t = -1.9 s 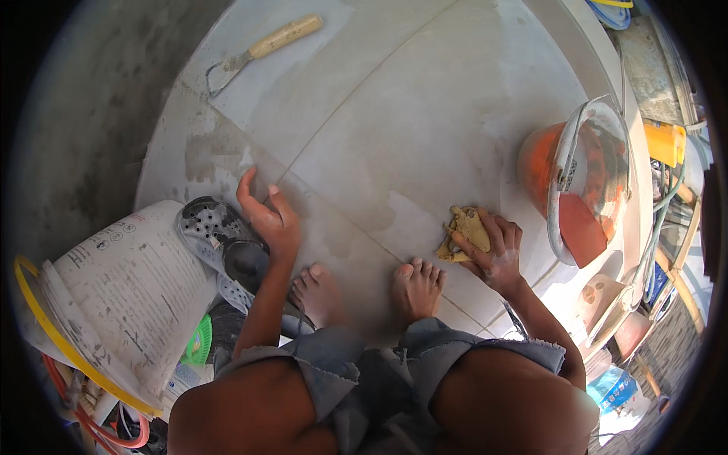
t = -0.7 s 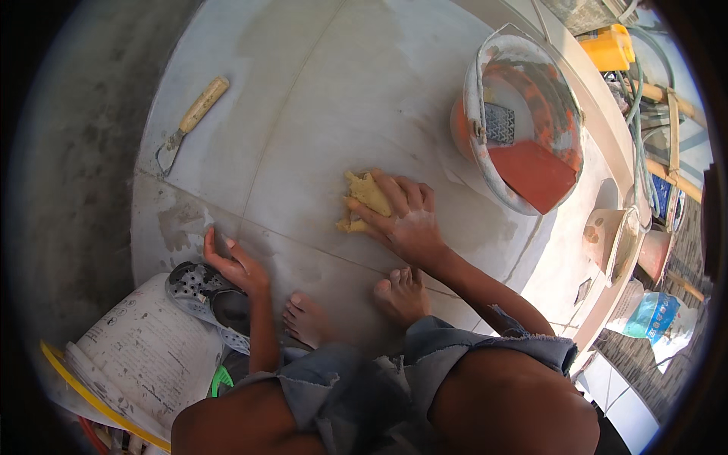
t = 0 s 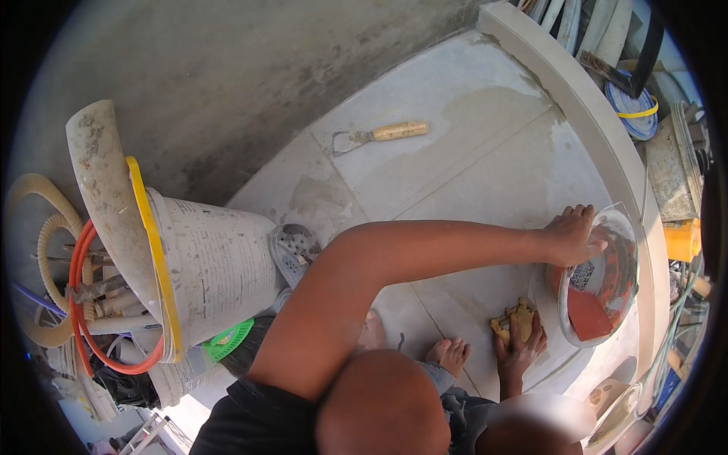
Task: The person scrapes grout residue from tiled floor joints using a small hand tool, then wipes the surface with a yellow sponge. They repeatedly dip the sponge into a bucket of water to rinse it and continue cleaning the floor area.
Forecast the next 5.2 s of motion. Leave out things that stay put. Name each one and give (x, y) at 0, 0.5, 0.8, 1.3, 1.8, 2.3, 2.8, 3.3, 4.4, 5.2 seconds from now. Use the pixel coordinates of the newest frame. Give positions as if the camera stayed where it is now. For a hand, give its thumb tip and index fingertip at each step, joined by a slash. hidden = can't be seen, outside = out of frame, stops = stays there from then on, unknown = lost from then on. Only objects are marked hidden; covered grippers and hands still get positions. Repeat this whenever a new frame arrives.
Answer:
yellow sponge: (514, 323) (519, 319) (505, 324) (512, 316) (539, 245) (495, 230) (537, 352) (454, 287) (607, 282) (607, 287)
orange bucket with cement-stained rim: (591, 275) (594, 273) (556, 272) (410, 210) (367, 189) (348, 187) (338, 186) stops
left hand: (589, 244)/(579, 217) (632, 293)/(619, 285) (625, 282)/(590, 289) (288, 165)/(291, 220) (245, 156)/(253, 203) (237, 179)/(241, 183) (271, 190)/(238, 177) (265, 186)/(239, 177) (255, 186)/(239, 179) (252, 192)/(238, 185)
right hand: (496, 334)/(510, 315) (502, 329)/(516, 313) (498, 330)/(512, 314) (489, 326)/(501, 309) (508, 264)/(521, 243) (483, 253)/(492, 231) (515, 360)/(534, 346) (445, 317)/(447, 293) (586, 283)/(601, 276) (594, 291)/(608, 282)

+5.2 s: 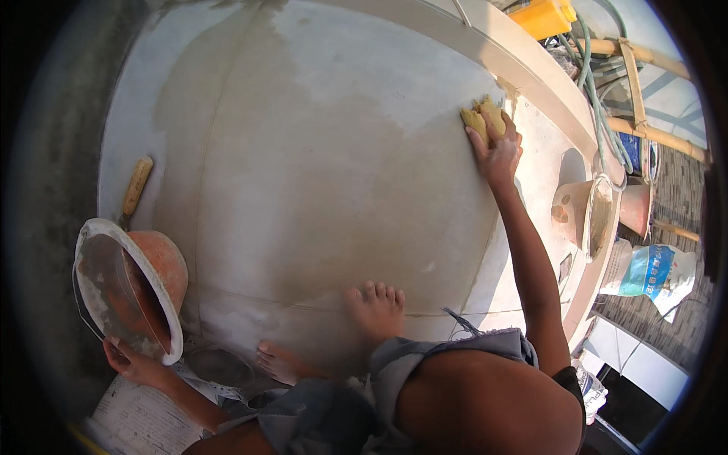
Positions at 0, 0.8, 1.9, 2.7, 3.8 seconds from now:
yellow sponge: (483, 121) (447, 255) (512, 218) (514, 294) (530, 112)
left hand: (112, 338)/(107, 338) (111, 342)/(105, 343) (106, 344)/(100, 343) (105, 342)/(89, 339) (113, 356)/(109, 347)
right hand: (470, 135)/(481, 115) (434, 278)/(442, 252) (499, 206)/(514, 191) (491, 297)/(506, 288) (512, 106)/(527, 107)

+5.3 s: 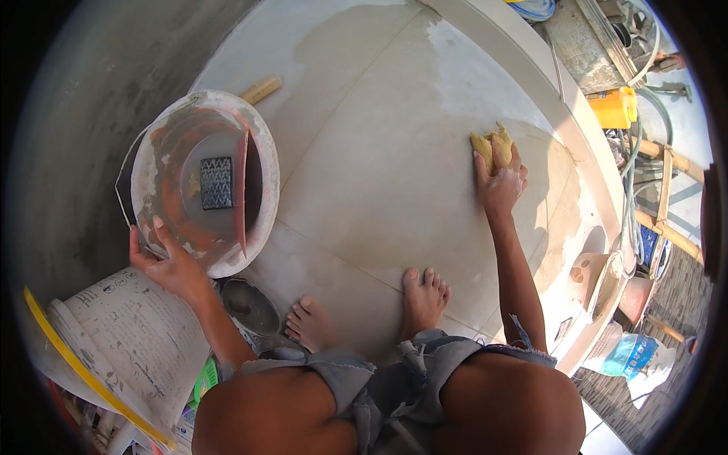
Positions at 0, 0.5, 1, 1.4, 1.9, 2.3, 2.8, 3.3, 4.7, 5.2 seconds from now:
yellow sponge: (493, 149) (530, 232) (532, 121) (375, 12) (430, 31) (464, 66) (517, 125) (509, 105) outside (359, 6)
left hand: (154, 220)/(137, 227) (162, 218)/(146, 217) (154, 232)/(139, 228) (168, 258)/(150, 262) (170, 262)/(153, 273) (166, 265)/(149, 276) (162, 267)/(145, 275) (163, 267)/(146, 276) (176, 264)/(160, 274) (175, 270)/(158, 280)
right hand: (482, 157)/(498, 142) (475, 181)/(485, 163) (515, 121)/(541, 121) (372, 38)/(374, 7) (427, 52)/(431, 25) (449, 80)/(459, 54) (502, 135)/(518, 124) (500, 110)/(526, 101) outside (361, 9)/outside

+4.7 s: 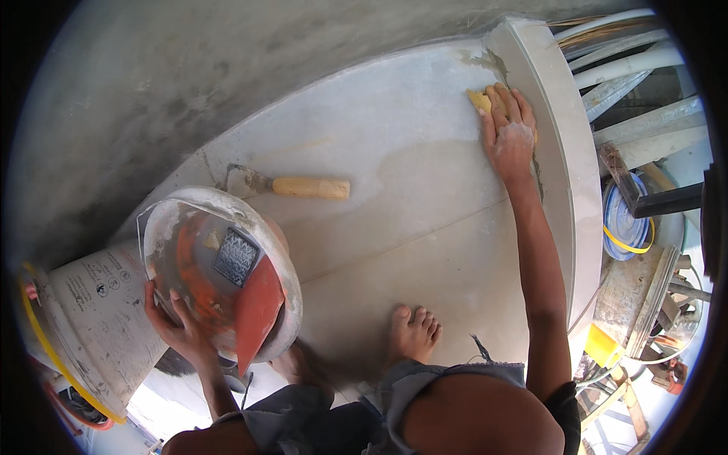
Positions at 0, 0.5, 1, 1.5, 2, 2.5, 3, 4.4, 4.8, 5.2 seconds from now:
yellow sponge: (491, 109) (482, 135) (502, 145) (483, 83) (478, 74) (469, 64) (468, 132) (242, 244) (224, 257) (231, 245)
left hand: (168, 293)/(149, 283) (166, 299)/(146, 288) (166, 299)/(145, 289) (166, 295)/(141, 284) (168, 295)/(141, 287) (170, 294)/(144, 285) (174, 294)/(149, 285) (182, 290)/(165, 273) (171, 290)/(150, 258) (178, 238)/(220, 205)
right hand: (484, 111)/(490, 89) (480, 139)/(481, 118) (498, 157)/(501, 136) (478, 101)/(479, 82) (472, 82)/(471, 65) (449, 78)/(448, 60) (455, 161)/(450, 139) (256, 262)/(229, 246) (198, 243)/(207, 224) (201, 241)/(224, 203)

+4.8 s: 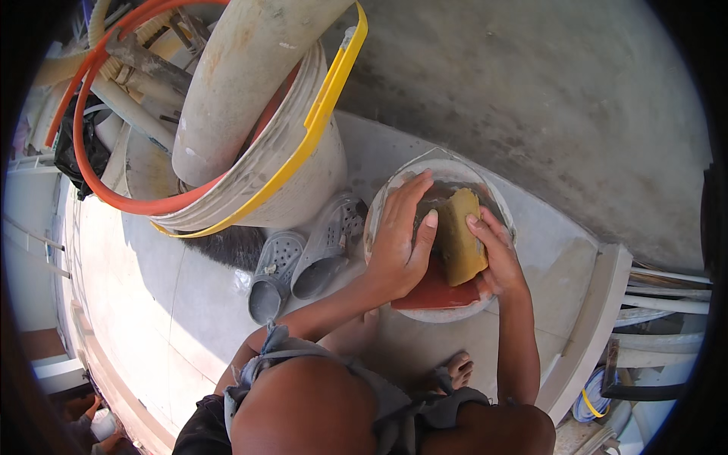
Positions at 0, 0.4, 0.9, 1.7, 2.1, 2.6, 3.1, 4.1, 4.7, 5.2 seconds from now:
yellow sponge: (461, 237) (458, 233) (452, 241) (451, 241) (449, 238) (415, 231) (421, 214) (405, 224) (404, 224) (411, 210)
left hand: (432, 217)/(427, 180) (446, 193)/(456, 202) (429, 187)/(446, 204) (441, 203)/(466, 217) (434, 197)/(453, 217) (421, 180)/(443, 196) (413, 199)/(426, 197) (397, 203)/(410, 200) (406, 201)/(413, 186) (407, 211)/(418, 202)
right hand: (471, 216)/(459, 207) (474, 217)/(465, 206) (484, 224)/(468, 207) (465, 236)/(458, 223) (465, 231)/(460, 222) (413, 231)/(436, 205) (414, 224)/(451, 202) (399, 233)/(425, 225) (415, 225)/(434, 220) (417, 238)/(456, 205)

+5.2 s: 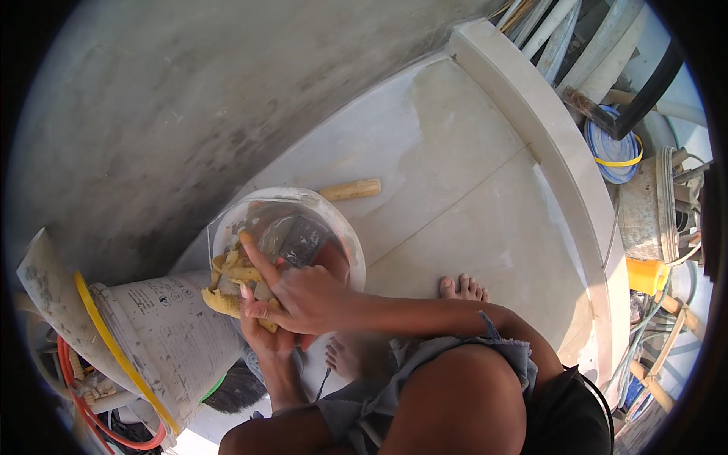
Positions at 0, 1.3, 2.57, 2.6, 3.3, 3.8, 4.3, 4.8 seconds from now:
yellow sponge: (239, 287) (256, 269) (463, 113) (458, 125) (399, 166) (473, 102) (524, 184) (553, 231)
left hand: (237, 291)/(253, 261) (291, 277)/(271, 253) (226, 305)/(224, 295) (225, 307)/(223, 297) (227, 312)/(226, 302) (228, 308)/(227, 298) (221, 313)/(219, 303) (219, 306)/(218, 296)
right hand: (247, 309)/(262, 236) (266, 325)/(272, 227) (455, 141)/(461, 113) (449, 153)/(454, 123) (403, 182)/(394, 152) (467, 113)/(479, 94) (512, 189)/(527, 170) (540, 240)/(558, 223)

